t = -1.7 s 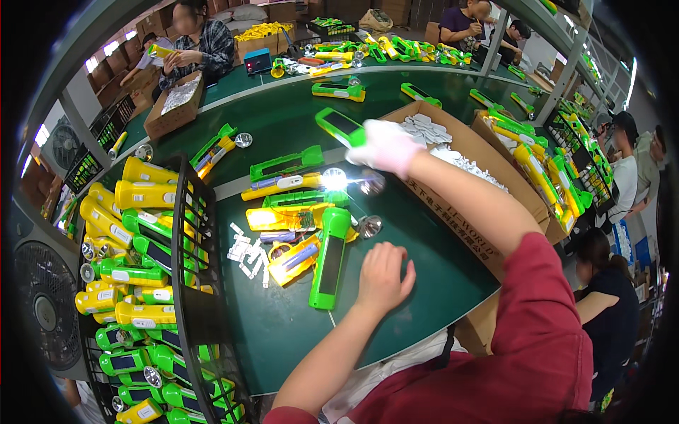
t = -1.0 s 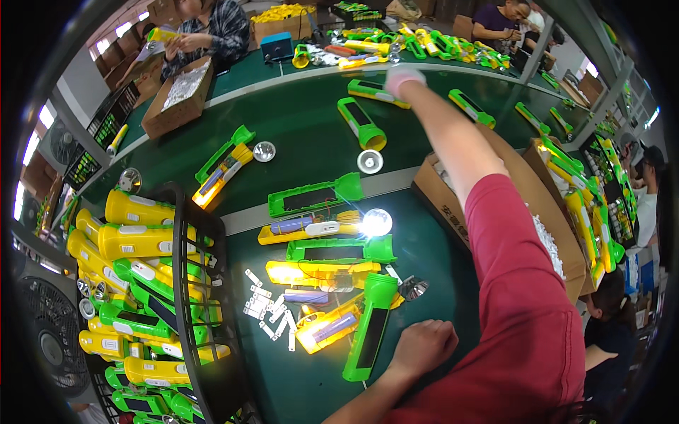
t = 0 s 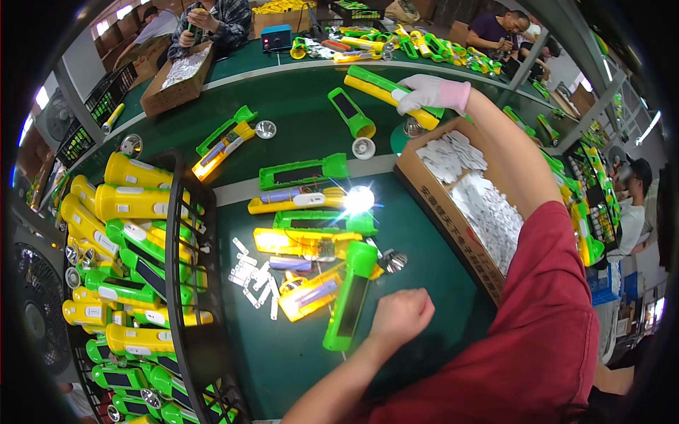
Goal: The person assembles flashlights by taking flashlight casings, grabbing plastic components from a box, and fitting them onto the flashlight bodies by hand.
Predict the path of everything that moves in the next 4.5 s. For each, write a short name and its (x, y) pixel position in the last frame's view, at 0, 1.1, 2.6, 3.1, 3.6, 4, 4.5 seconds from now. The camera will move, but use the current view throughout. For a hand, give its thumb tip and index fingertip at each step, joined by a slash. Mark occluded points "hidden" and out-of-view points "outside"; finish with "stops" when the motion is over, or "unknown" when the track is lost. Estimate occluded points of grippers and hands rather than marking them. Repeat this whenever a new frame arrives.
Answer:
green and yellow solar flashlight: (393, 96) (418, 276) (397, 281) (372, 277) (409, 278) (410, 276) (419, 276)
left hand: (429, 298)/(417, 309) (421, 278)/(429, 277) (382, 285)/(423, 295) (395, 295)/(395, 307) (392, 281)/(418, 281) (408, 286)/(416, 273) (377, 275)/(408, 261)
right hand: (400, 113)/(405, 106) (440, 253)/(444, 229) (457, 203)/(433, 221) (428, 266)/(418, 265) (421, 256)/(415, 248) (421, 271)/(412, 246) (451, 243)/(432, 243)

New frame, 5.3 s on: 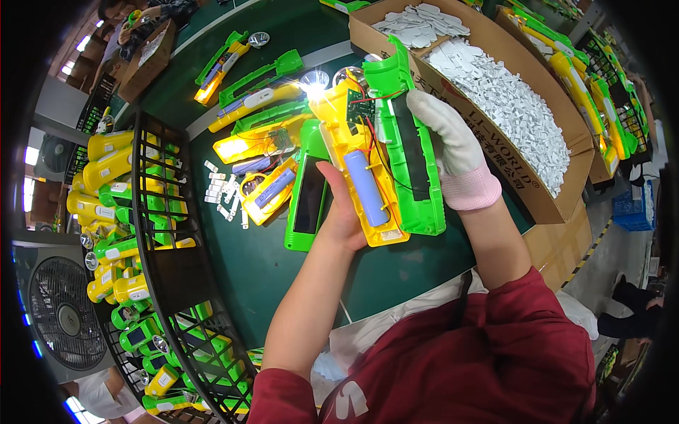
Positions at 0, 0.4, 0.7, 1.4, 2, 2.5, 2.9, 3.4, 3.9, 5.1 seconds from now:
green and yellow solar flashlight: (382, 154) (383, 153) (384, 153) (386, 139) (316, 158) (305, 159) (316, 153) (364, 126) (585, 42) hidden
right hand: (414, 102)/(390, 98) (415, 96)/(387, 100) (414, 92)/(390, 103) (402, 114)/(402, 76) (342, 215)/(337, 169) unknown

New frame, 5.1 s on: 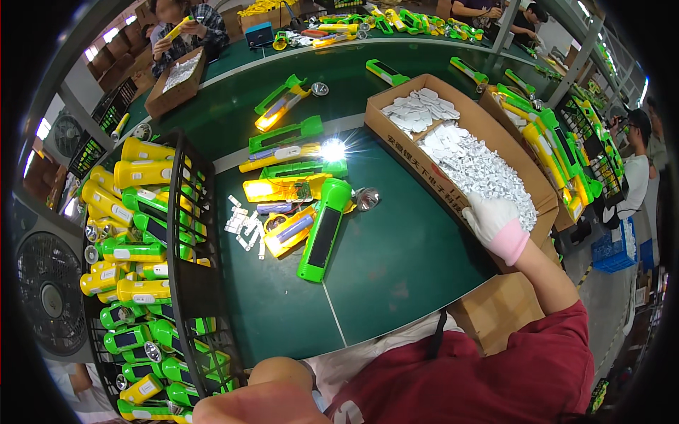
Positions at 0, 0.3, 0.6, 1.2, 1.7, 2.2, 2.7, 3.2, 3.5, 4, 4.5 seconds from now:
green and yellow flashlight with glowing tail: (281, 103) (281, 103) (281, 103) (283, 103) (287, 100) (352, 152) (401, 234) (384, 221) (384, 224) (377, 218) (374, 218)
white oval plastic switch cover: hidden hidden hidden hidden hidden hidden hidden hidden hidden (437, 148) (447, 185)
left hand: outside outside (459, 258)/(454, 257) (445, 264)/(438, 266) (441, 262)/(442, 263) (434, 241)/(429, 240) (367, 209)/(405, 214) (360, 199)/(392, 204) (362, 201)/(396, 206) (352, 199)/(385, 199) (349, 202)/(379, 197)
right hand: (466, 212)/(477, 209) (472, 233)/(484, 229) (454, 214)/(472, 209) (313, 107)/(287, 92) (295, 106)/(280, 98) (354, 160)/(342, 137) (424, 253)/(412, 235) (430, 141)/(422, 130) (428, 147)/(425, 137) (438, 160)/(428, 155) (441, 202)/(441, 200)

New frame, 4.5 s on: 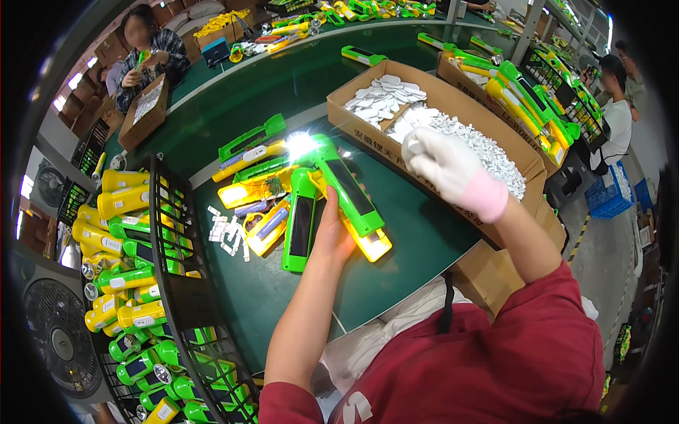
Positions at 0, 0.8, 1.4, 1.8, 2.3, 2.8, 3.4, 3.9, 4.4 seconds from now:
green and yellow flashlight with glowing tail: (348, 196) (326, 184) (326, 184) (328, 188) (341, 175) (328, 186) stops
white oval plastic switch cover: (414, 147) (360, 180) (364, 188) (364, 188) (369, 178) (357, 197) stops
left hand: (321, 186)/(353, 177) (319, 184)/(333, 166) (315, 182)/(333, 168) (303, 182)/(329, 167) (335, 181)/(343, 169) (318, 180)/(331, 169) (315, 181)/(330, 166) unknown
right hand: (411, 166)/(412, 164) (339, 208)/(356, 180) (347, 210)/(356, 176) (345, 209)/(354, 175) (348, 186)/(350, 171) (338, 214)/(350, 166) (343, 208)/(356, 160) (343, 209)/(352, 159) (345, 206)/(349, 156)

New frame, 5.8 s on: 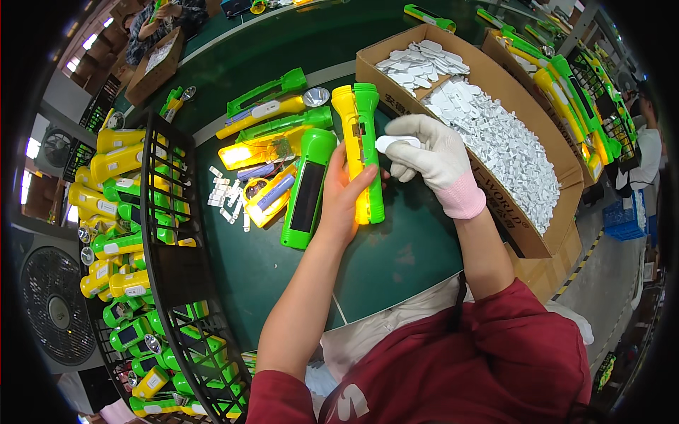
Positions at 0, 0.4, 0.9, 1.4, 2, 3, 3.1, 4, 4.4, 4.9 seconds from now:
green and yellow flashlight with glowing tail: (361, 152) (357, 150) (363, 153) (379, 163) (382, 163) (366, 172) (367, 171) (378, 181) (356, 175) (368, 189)
white oval plastic switch cover: (397, 143) (390, 139) (385, 138) (387, 157) (390, 156) (369, 150) (370, 150) (376, 165) hidden hidden
left hand: (375, 168)/(359, 140) (370, 164)/(364, 148) (377, 165)/(369, 144) (393, 180)/(381, 153) (394, 177)/(385, 154) (365, 156)/(376, 156) (366, 156)/(377, 156) (372, 163)/(395, 178) (323, 153)/(375, 158) (357, 174)/(405, 181)
right hand: (391, 146)/(389, 130) (390, 149)/(382, 133) (398, 137)/(389, 138) (395, 155)/(392, 154) (394, 155)/(389, 147) (372, 161)/(371, 98) (371, 162)/(372, 95) (384, 130)/(379, 115) (366, 151)/(368, 166) (401, 108)/(377, 99)

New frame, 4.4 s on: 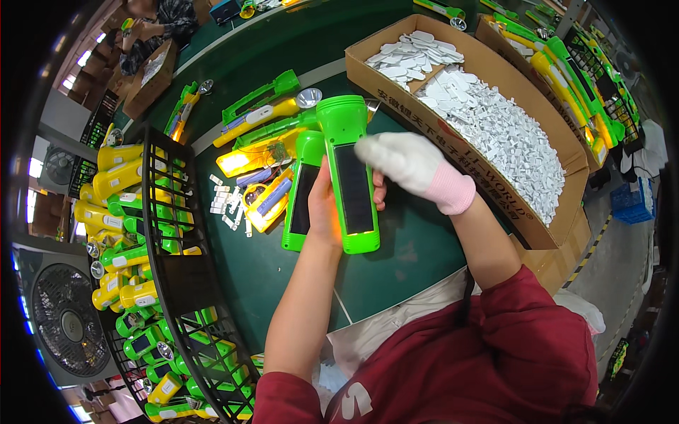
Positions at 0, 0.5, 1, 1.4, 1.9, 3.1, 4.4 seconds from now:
green and yellow flashlight with glowing tail: (351, 175) (363, 188) (338, 179) (322, 175) (329, 176) (331, 154) (395, 171)
left hand: (316, 156)/(369, 157) (351, 175)/(401, 178) (324, 165)/(366, 160) (307, 163)/(338, 148) (310, 160)/(349, 150) (310, 155)/(341, 140) (391, 191)/(366, 163)
right hand: (358, 151)/(363, 164) (390, 104)/(366, 97) (355, 137)/(335, 153) (346, 213)/(343, 152) (347, 208)/(347, 152) (348, 203)/(367, 146) (383, 171)/(387, 134)

